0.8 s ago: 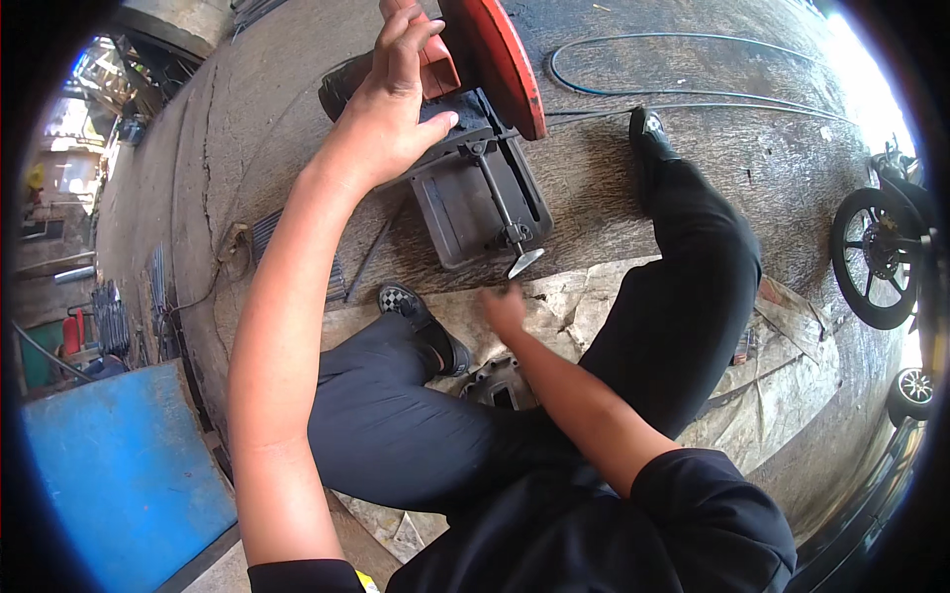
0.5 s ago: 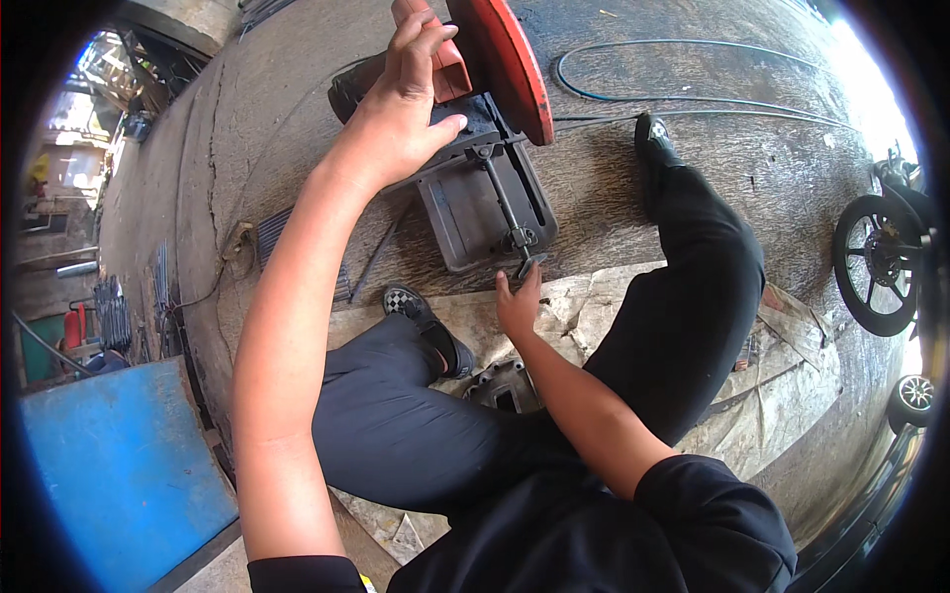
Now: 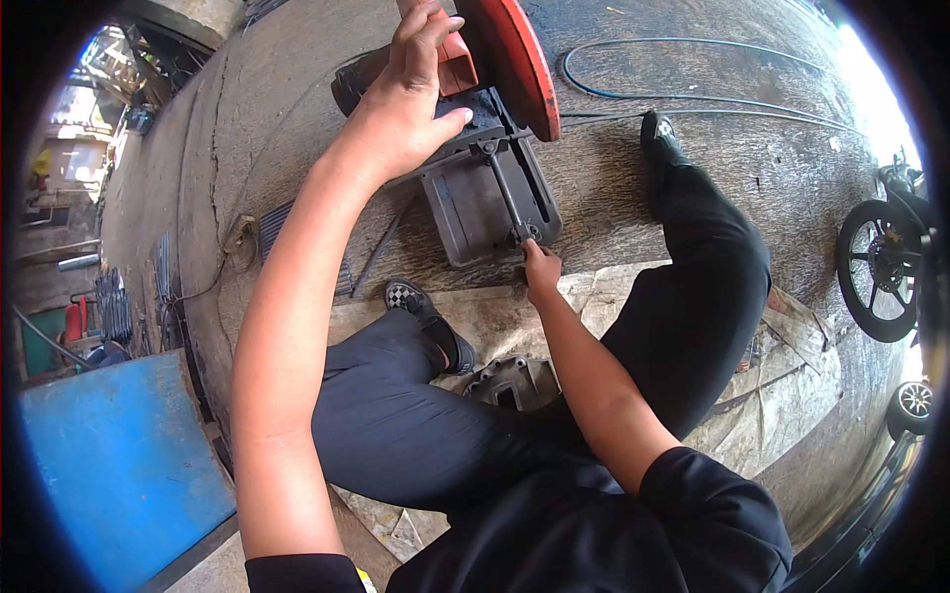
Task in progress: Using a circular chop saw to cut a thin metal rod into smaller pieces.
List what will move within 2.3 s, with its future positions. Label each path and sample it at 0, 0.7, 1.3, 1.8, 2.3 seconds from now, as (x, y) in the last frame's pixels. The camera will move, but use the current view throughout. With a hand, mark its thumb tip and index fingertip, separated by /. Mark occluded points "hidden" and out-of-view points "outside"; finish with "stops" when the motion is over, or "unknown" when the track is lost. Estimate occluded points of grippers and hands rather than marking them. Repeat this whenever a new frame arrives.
short thin metal rod: (442, 162) (442, 162) (446, 161) (284, 186) (288, 92)
metal vise crank handle of the chop saw: (536, 254) (533, 271) (529, 275) (534, 267) (534, 267)
left hand: (457, 116)/(454, 16) (444, 248)/(440, 240) (391, 180)/(402, 178) (236, 186)/(245, 192) (169, 127)/(207, 114)
right hand: (526, 242)/(527, 247) (535, 260)/(533, 260) (541, 244)/(539, 247) (432, 255)/(438, 240) (376, 57)/(345, 59)

